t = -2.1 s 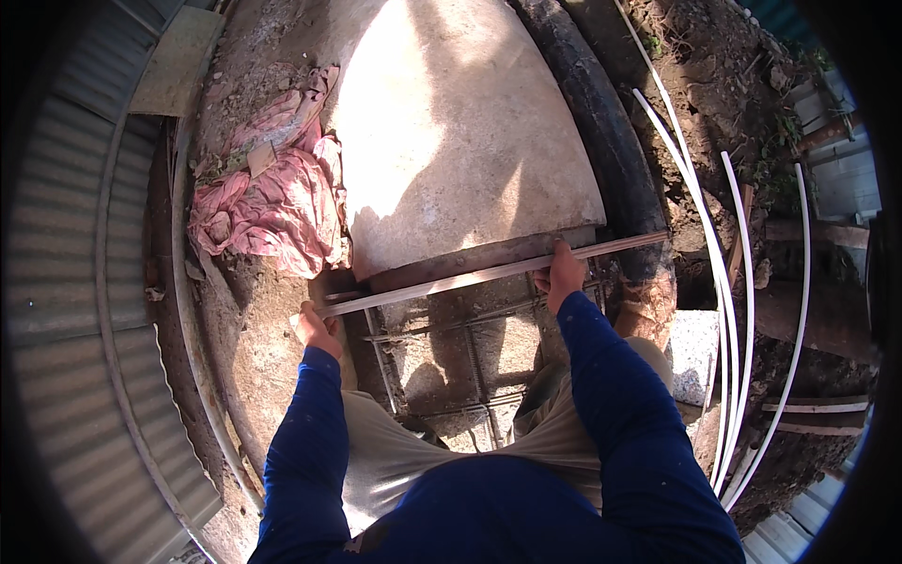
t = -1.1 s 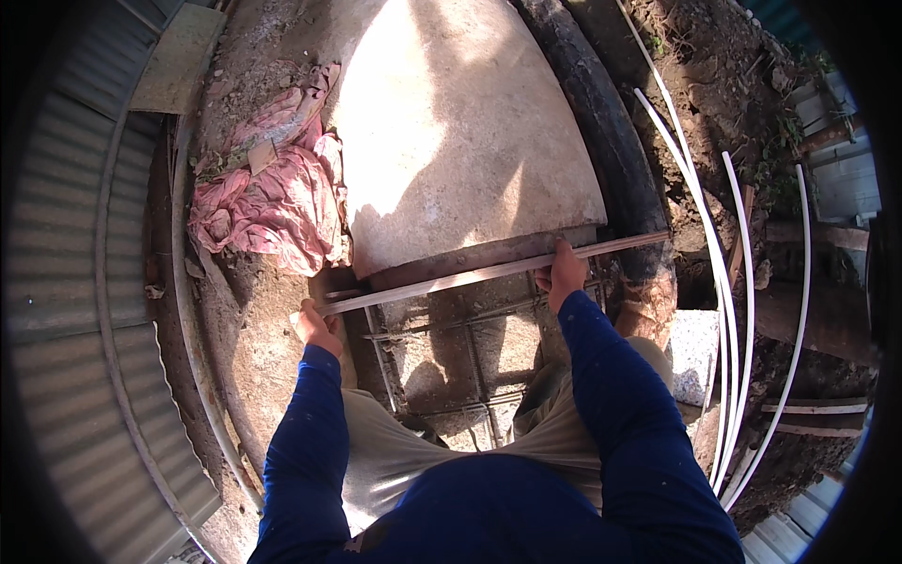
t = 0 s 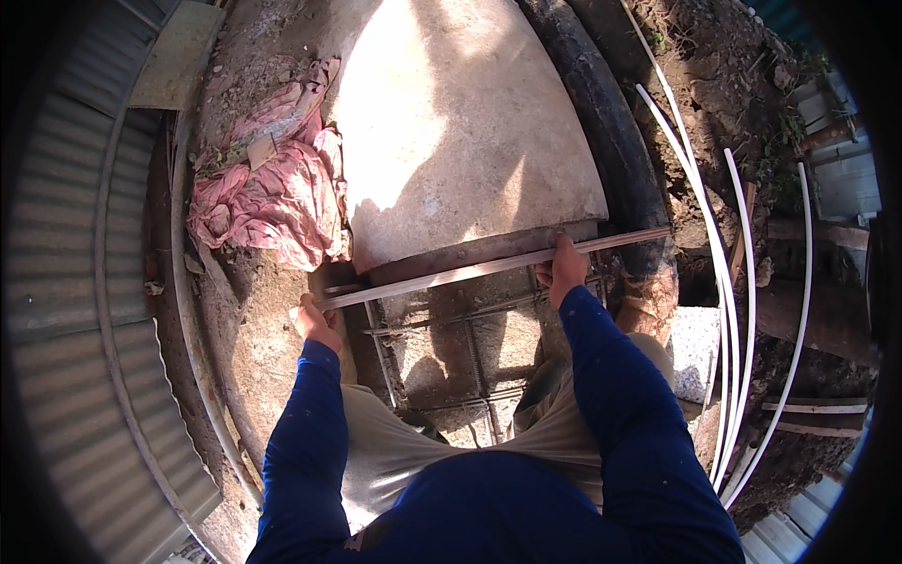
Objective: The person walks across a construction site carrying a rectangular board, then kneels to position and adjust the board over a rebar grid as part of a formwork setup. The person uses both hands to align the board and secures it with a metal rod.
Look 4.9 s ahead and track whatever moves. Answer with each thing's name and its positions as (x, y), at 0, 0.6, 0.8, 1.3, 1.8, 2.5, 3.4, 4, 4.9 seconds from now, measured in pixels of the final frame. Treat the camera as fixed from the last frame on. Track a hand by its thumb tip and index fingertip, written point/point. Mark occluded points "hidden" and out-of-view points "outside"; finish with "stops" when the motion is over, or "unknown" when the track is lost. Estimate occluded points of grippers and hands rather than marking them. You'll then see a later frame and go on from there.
rectangular plywood board: (483, 268) (477, 270) (475, 270) (473, 271) (482, 268) (498, 257) (505, 263) (525, 261) (468, 274)
left hand: (305, 294)/(311, 300) (312, 294)/(315, 298) (313, 294)/(318, 298) (315, 292)/(318, 299) (311, 291)/(314, 298) (326, 278)/(299, 261) (427, 283)/(431, 227) (435, 282)/(437, 225) (449, 287)/(454, 228)
right hand: (559, 234)/(548, 249) (562, 234)/(551, 247) (563, 234)/(553, 246) (564, 233)/(553, 245) (559, 233)/(550, 247) (538, 232)/(543, 252) (508, 271)/(522, 266) (535, 256)/(551, 256) (573, 240)/(573, 253)

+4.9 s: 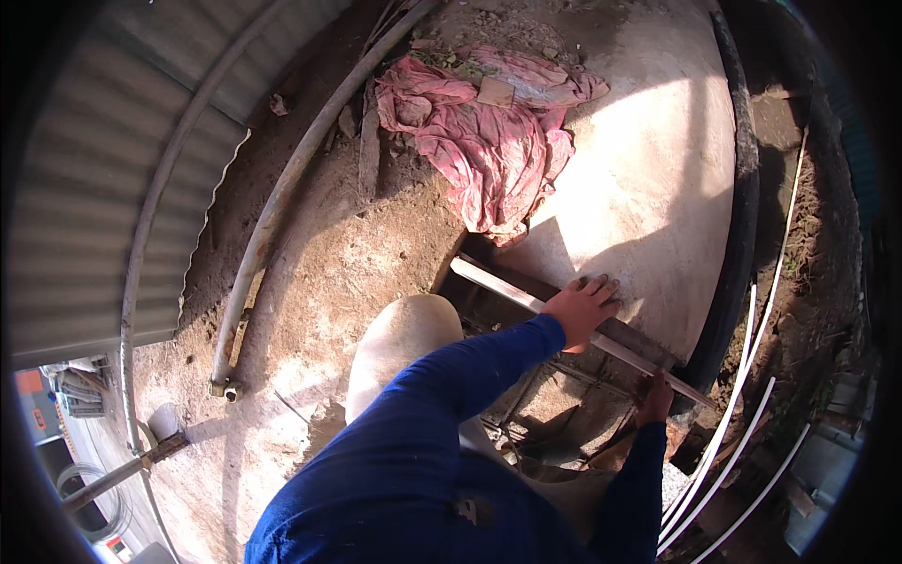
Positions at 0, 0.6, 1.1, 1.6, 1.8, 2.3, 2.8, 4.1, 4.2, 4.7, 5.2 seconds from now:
rectangular plywood board: (585, 336) (581, 345) (571, 353) (573, 350) (574, 349) (585, 345) (580, 347) (574, 343) (576, 340) (584, 325) (584, 325)
left hand: (580, 340)/(619, 303) (593, 333)/(616, 307) (589, 340)/(612, 312) (600, 342)/(613, 313) (607, 377)/(617, 360) (574, 393)/(582, 379) (568, 388)/(582, 367) (548, 383)/(571, 357) (544, 387)/(567, 363) (532, 394)/(556, 373) (528, 395)/(542, 377)
right hand: (662, 367)/(652, 374) (662, 377)/(653, 382) (663, 382)/(652, 386) (666, 382)/(654, 385) (668, 382)/(654, 385) (670, 381)/(654, 377) (667, 380)/(652, 377) (658, 372)/(640, 375) (658, 374)/(639, 378) (588, 395)/(598, 387) (525, 436)/(548, 411)

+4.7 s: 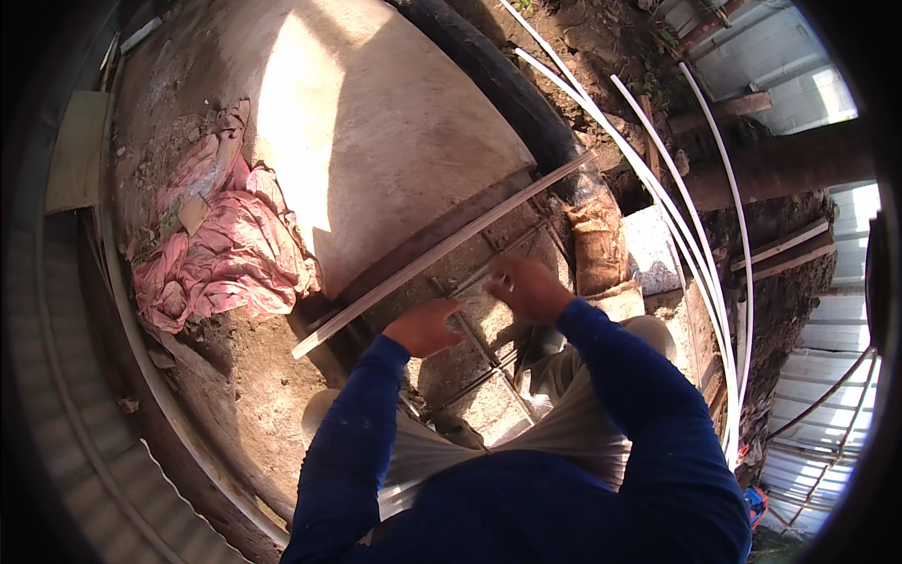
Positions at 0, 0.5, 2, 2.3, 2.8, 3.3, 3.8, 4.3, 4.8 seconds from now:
rectangular plywood board: (444, 248) (444, 248) (444, 248) (444, 248) (444, 248) (444, 248) (455, 223) (431, 225) (440, 222)
left hand: (465, 340)/(462, 304) (464, 343)/(460, 317) (484, 355)/(490, 331) (489, 354)/(493, 331) (492, 348)/(494, 326) (484, 335)/(479, 311) (456, 237)/(460, 190) (438, 247)/(436, 188) (441, 243)/(444, 194)
right hand: (494, 290)/(495, 273) (488, 380)/(477, 345) (460, 381)/(453, 351) (460, 380)/(454, 352) (460, 382)/(456, 357) (524, 336)/(514, 307) (647, 248)/(649, 249) (654, 231)/(660, 226) (650, 245)/(653, 238)

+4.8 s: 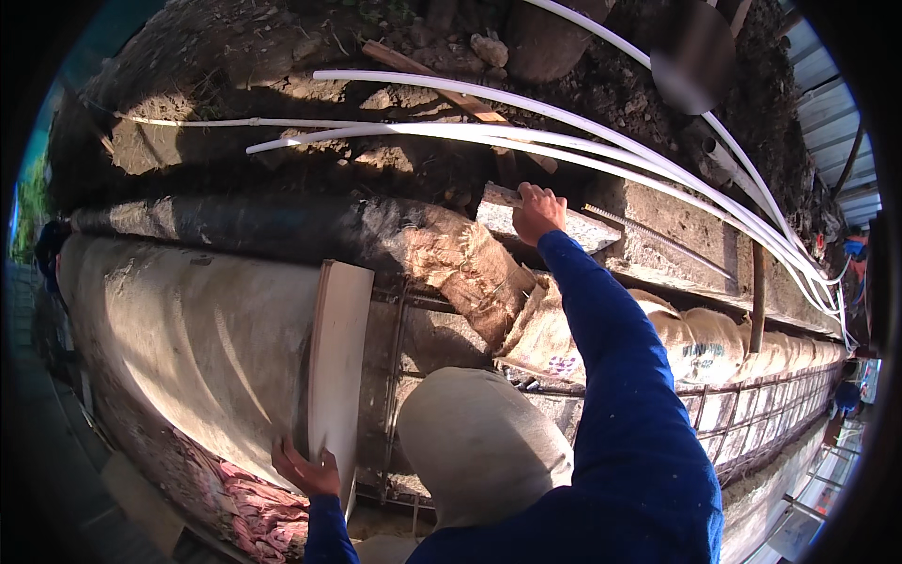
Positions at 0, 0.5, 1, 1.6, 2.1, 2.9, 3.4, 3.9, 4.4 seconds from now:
right hand: (524, 210)/(522, 194) (519, 223)/(522, 199) (521, 224)/(524, 197) (514, 233)/(519, 207) (526, 220)/(520, 207) stops

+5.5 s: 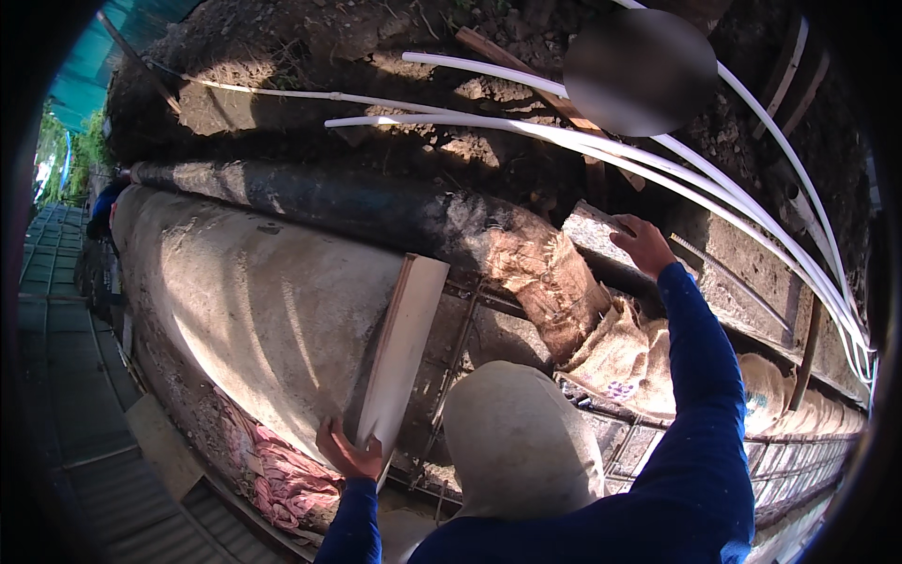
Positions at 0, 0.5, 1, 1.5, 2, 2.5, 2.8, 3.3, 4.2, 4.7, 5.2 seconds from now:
rectangular plywood board: (395, 362) (392, 364) (397, 361) (394, 361) (396, 362) (397, 360) (396, 361) (395, 363) (396, 362) (395, 362) (387, 384)
right hand: (613, 238)/(617, 218) (614, 236)/(618, 218) (615, 238)/(619, 219) (611, 239)/(617, 217) (610, 241)/(616, 218) (611, 241)/(618, 218) (610, 241)/(616, 217) (610, 240)/(617, 216) (609, 242)/(615, 217) (606, 233)/(617, 207) (596, 416)/(602, 389)

